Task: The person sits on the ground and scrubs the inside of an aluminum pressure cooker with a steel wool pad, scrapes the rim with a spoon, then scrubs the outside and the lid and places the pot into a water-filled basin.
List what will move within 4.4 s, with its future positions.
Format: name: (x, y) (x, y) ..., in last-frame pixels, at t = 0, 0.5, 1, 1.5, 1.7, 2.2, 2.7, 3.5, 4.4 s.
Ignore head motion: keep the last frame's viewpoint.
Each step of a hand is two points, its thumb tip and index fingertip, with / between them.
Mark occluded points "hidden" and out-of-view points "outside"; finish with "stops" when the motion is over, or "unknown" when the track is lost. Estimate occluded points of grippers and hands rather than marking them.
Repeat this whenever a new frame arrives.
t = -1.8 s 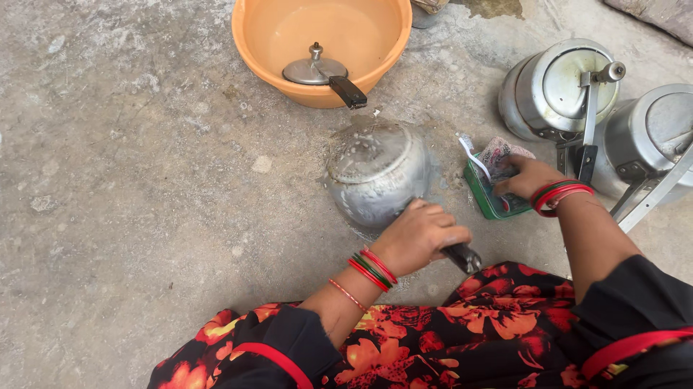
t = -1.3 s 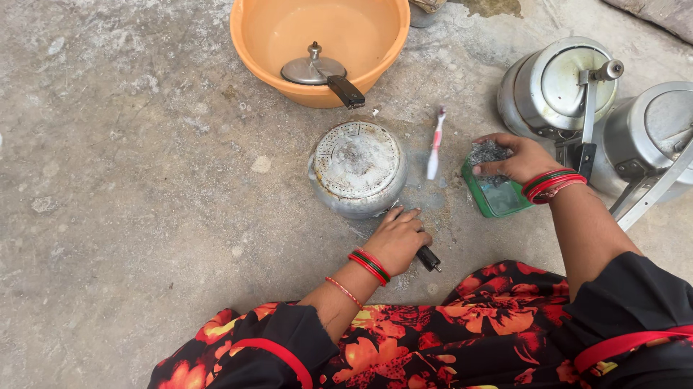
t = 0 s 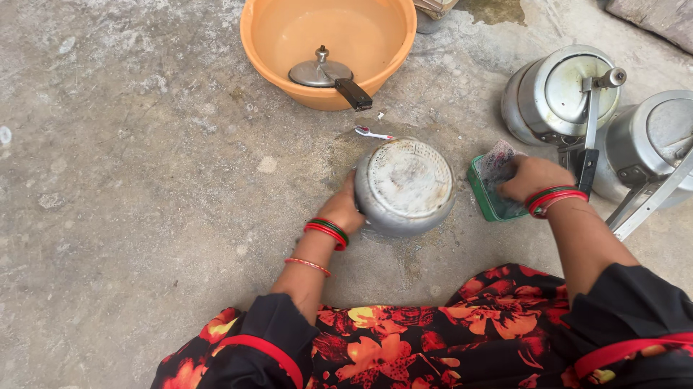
small aluminum pressure cooker pot: (405, 188) (399, 209) (406, 210) (389, 198) (389, 198) (389, 198) (389, 198) (389, 198) (394, 194)
steel wool pad: (506, 173) (407, 194) (425, 180) (398, 201) (395, 195) (393, 193) (393, 193) (392, 188) (395, 184)
orange plastic basin: (328, 43) (328, 43) (328, 43) (329, 34) (327, 35) (324, 44) (322, 68) stops
small cooker lid with black handle: (321, 73) (321, 73) (321, 73) (321, 73) (321, 75) (321, 89) (326, 109) (328, 95) (328, 95)
left hand: (361, 218)/(349, 165) (401, 229)/(376, 153) (385, 181)/(386, 158) (322, 92)/(330, 80) (309, 98)/(306, 97) (314, 106)/(316, 112) (348, 143)/(340, 138) (371, 139)/(377, 135) (399, 237)/(364, 156)
right hand: (499, 193)/(512, 172) (407, 207)/(405, 175) (417, 194)/(421, 174) (387, 212)/(392, 187) (383, 209)/(386, 185) (381, 206)/(383, 182) (380, 204)/(384, 182) (382, 196)/(388, 172) (395, 196)/(400, 176)

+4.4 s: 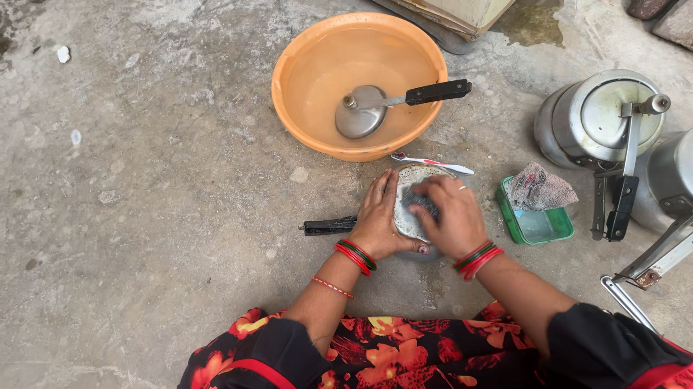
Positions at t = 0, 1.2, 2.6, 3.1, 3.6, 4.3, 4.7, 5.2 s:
small aluminum pressure cooker pot: (420, 210) (425, 219) (422, 212) (425, 210) (426, 210) (432, 211) (436, 216) (439, 216)
steel wool pad: (421, 200) (439, 191) (427, 210) (446, 183) (442, 164) (392, 193) (450, 159) (465, 161)
left hand: (423, 253)/(392, 171) (427, 245)/(395, 171) (363, 223)/(368, 198) (367, 227)/(369, 192) (367, 210)/(372, 188) (371, 214)/(369, 191) (378, 216)/(377, 192) (378, 215)/(375, 194)
right hand: (420, 212)/(426, 192) (426, 200)/(430, 187) (418, 211)/(426, 197) (432, 186)/(442, 173) (431, 170)/(439, 157) (387, 190)/(391, 188) (439, 158)/(442, 154) (455, 154)/(460, 153)

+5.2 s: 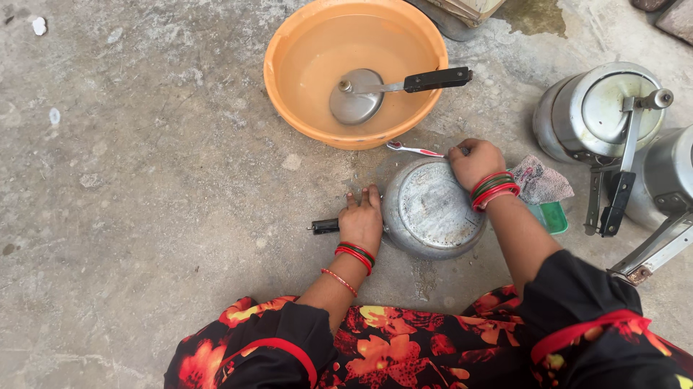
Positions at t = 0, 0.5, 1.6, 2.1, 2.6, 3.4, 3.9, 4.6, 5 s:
small aluminum pressure cooker pot: (433, 207) (433, 207) (436, 207) (429, 189) (436, 197) (438, 194) stops
steel wool pad: (461, 152) hidden (448, 170) (460, 153) (457, 163) (459, 161) (427, 186) (455, 153) (451, 147)
left hand: (371, 205)/(369, 183) (372, 204)/(370, 183) (375, 203)/(375, 181) (373, 202)/(369, 195) (376, 200)/(373, 190) (423, 238)/(408, 155) (425, 238)/(396, 153) (417, 243)/(385, 160) (418, 243)/(387, 161)
right hand: (451, 144)/(456, 144) (441, 143)/(445, 143) (440, 168)/(450, 156) (447, 147)/(451, 136) (446, 163)/(448, 146) (445, 173)/(453, 151) (421, 183)/(429, 157) (437, 157)/(443, 138) (437, 155)/(440, 140)

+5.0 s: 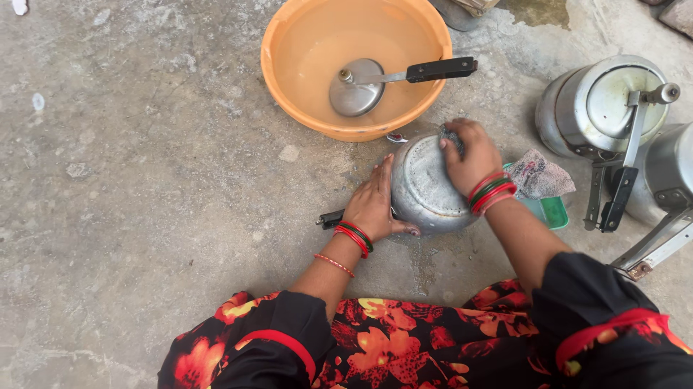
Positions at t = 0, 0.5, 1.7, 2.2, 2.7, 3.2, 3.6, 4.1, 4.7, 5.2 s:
steel wool pad: (452, 139) (435, 161) (452, 176) (423, 183) (436, 165) (470, 162) (471, 158) (460, 175) (421, 183) (435, 172)
left hand: (416, 237)/(386, 153) (415, 239)/(383, 154) (413, 235)/(380, 155) stops
right hand: (437, 148)/(441, 132) (425, 159)/(431, 135) (444, 174)/(456, 149) (427, 187)/(436, 158) (430, 179)/(440, 152) (452, 170)/(462, 148) (454, 166)/(466, 145) (454, 177)/(453, 146) (408, 198)/(408, 172) (420, 180)/(423, 153)

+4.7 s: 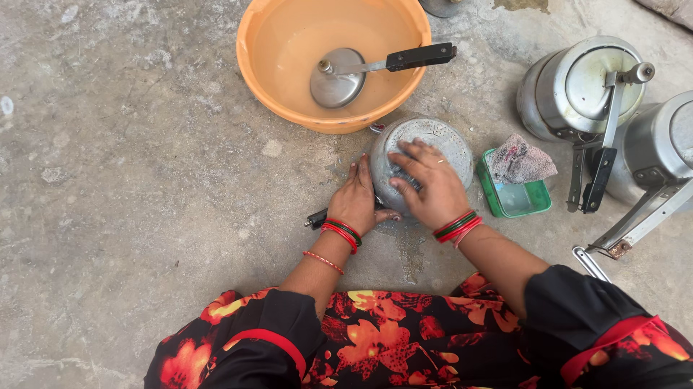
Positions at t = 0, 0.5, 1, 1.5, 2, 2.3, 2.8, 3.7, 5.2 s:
steel wool pad: (407, 173) (421, 161) (436, 144) (453, 138) (458, 140) (408, 176) (415, 171) (410, 190) (432, 172)
left hand: (398, 223)/(359, 153) (398, 222)/(361, 149) (406, 227)/(376, 144) (408, 228)/(375, 145) (407, 229)/(373, 146) (404, 227)/(385, 148) stops
right hand: (394, 188)/(394, 162) (406, 170)/(408, 143) (422, 147)/(426, 127) (439, 142)/(446, 122) (441, 142)/(449, 121) (404, 179)/(405, 152) (404, 177)/(409, 148) (401, 194)/(402, 164) (429, 181)/(426, 152)

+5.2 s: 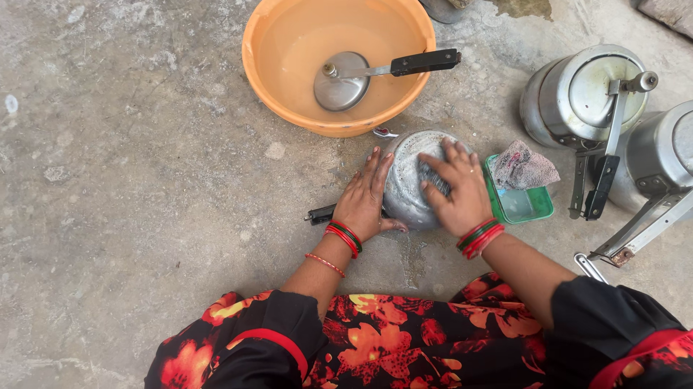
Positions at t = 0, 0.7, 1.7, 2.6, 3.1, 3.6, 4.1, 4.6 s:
steel wool pad: (434, 176) (461, 154) (455, 172) (458, 148) (445, 156) (469, 152) (461, 149) (463, 151)
right hand: (431, 186)/(428, 157) (454, 148)/(455, 134) (438, 170)/(449, 156) (443, 148)/(450, 128) (432, 157)/(439, 139) (459, 146)/(468, 130) (450, 147)/(457, 127) (450, 147)/(460, 123)

